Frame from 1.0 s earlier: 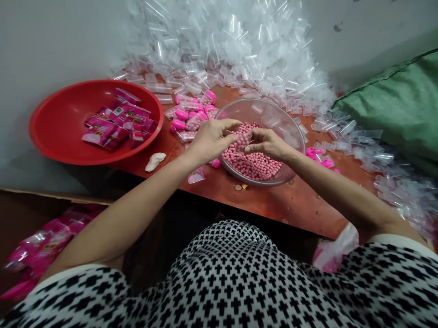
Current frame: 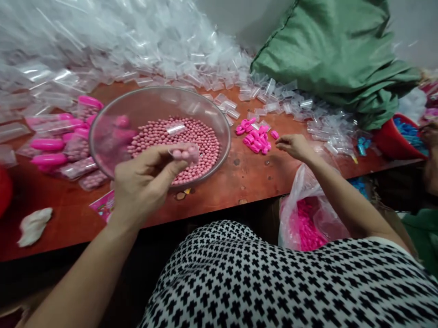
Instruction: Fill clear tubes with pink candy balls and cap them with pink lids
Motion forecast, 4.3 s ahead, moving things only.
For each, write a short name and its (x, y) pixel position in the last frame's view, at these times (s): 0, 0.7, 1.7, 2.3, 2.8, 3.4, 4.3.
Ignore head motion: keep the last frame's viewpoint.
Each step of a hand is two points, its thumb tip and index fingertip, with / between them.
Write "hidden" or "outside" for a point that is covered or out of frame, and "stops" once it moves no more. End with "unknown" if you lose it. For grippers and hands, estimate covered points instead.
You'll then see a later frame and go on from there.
clear plastic tube: (185, 153) (227, 188) (225, 189) (226, 196) (223, 198) (220, 201) hidden
pink lid: hidden (246, 156) (222, 181) (225, 190) (222, 190) (218, 189) hidden
left hand: (187, 158)/(186, 150) (228, 190)/(229, 182) (226, 195)/(228, 187) (226, 197)/(230, 198) (226, 200)/(228, 208) (218, 199)/(221, 197) unknown
right hand: (275, 144)/(275, 145) (252, 158)/(252, 158) (229, 191)/(225, 185) (228, 198)/(238, 197) (228, 205)/(211, 197) (216, 206)/(216, 182) (175, 132)/(175, 129)

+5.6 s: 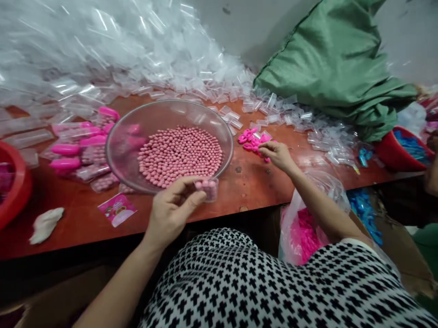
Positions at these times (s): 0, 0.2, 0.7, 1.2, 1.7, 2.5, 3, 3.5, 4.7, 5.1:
clear plastic tube: (207, 189) (227, 194) (232, 191) (224, 200) (216, 202) (216, 202) (213, 208) (216, 215) hidden hidden
pink lid: hidden (278, 146) (278, 156) (240, 199) (217, 199) (219, 198) (217, 203) (219, 206) hidden hidden
left hand: (205, 190)/(203, 179) (228, 197)/(228, 191) (234, 192)/(234, 186) (226, 200)/(229, 193) (217, 203)/(222, 195) (214, 202)/(219, 199) (212, 209)/(216, 196) (215, 210)/(219, 201) (68, 122)/(54, 103) (166, 106)/(169, 98)
right hand: (258, 150)/(255, 150) (279, 144)/(277, 143) (270, 151)/(268, 146) (230, 193)/(227, 191) (215, 207)/(219, 197) (216, 203)/(218, 201) (227, 212)/(217, 190) (220, 207)/(214, 202) (226, 122)/(226, 125) (235, 128)/(236, 125)

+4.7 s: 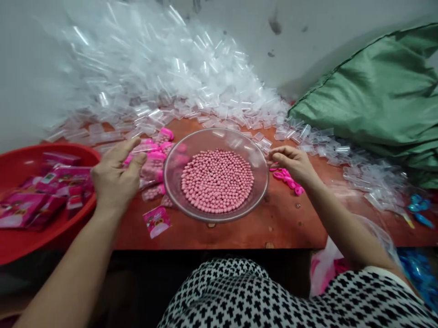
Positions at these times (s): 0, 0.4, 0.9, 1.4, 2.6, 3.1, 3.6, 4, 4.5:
clear plastic tube: hidden (263, 145) (234, 165) (210, 183) (222, 180) (212, 184) (213, 175) (225, 171) (232, 184)
pink lid: hidden hidden hidden hidden hidden hidden hidden (278, 178) (278, 191)
left hand: (153, 147)/(147, 132) (220, 137)/(222, 129) (215, 141)/(217, 135) (194, 160)/(200, 149) (234, 187)/(231, 190) (239, 190)/(233, 185) (222, 176)/(222, 175) (238, 176)/(235, 171) (250, 194)/(247, 185)
right hand: (270, 156)/(268, 157) (267, 153)/(268, 150) (240, 160)/(235, 160) (209, 196)/(203, 191) (229, 186)/(229, 182) (230, 185)/(224, 183) (240, 180)/(238, 177) (279, 179)/(279, 179) (274, 196)/(278, 189)

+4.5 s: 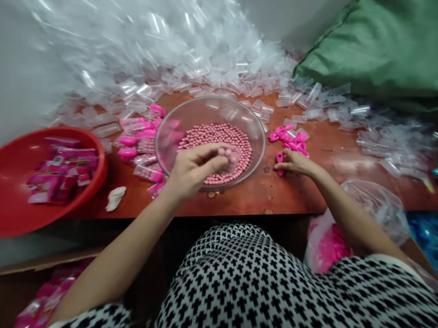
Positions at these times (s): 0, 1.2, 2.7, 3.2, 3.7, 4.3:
clear plastic tube: (229, 158) (251, 194) hidden (138, 135) stops
pink lid: (280, 163) (256, 192) (235, 223) (149, 136) stops
left hand: (234, 158)/(235, 151) (253, 196)/(256, 191) (226, 223)/(237, 217) unknown
right hand: (274, 168)/(280, 160) (256, 197)/(257, 196) (258, 197)/(252, 187) (288, 146)/(285, 149) (286, 148)/(283, 148) (265, 124)/(255, 126)

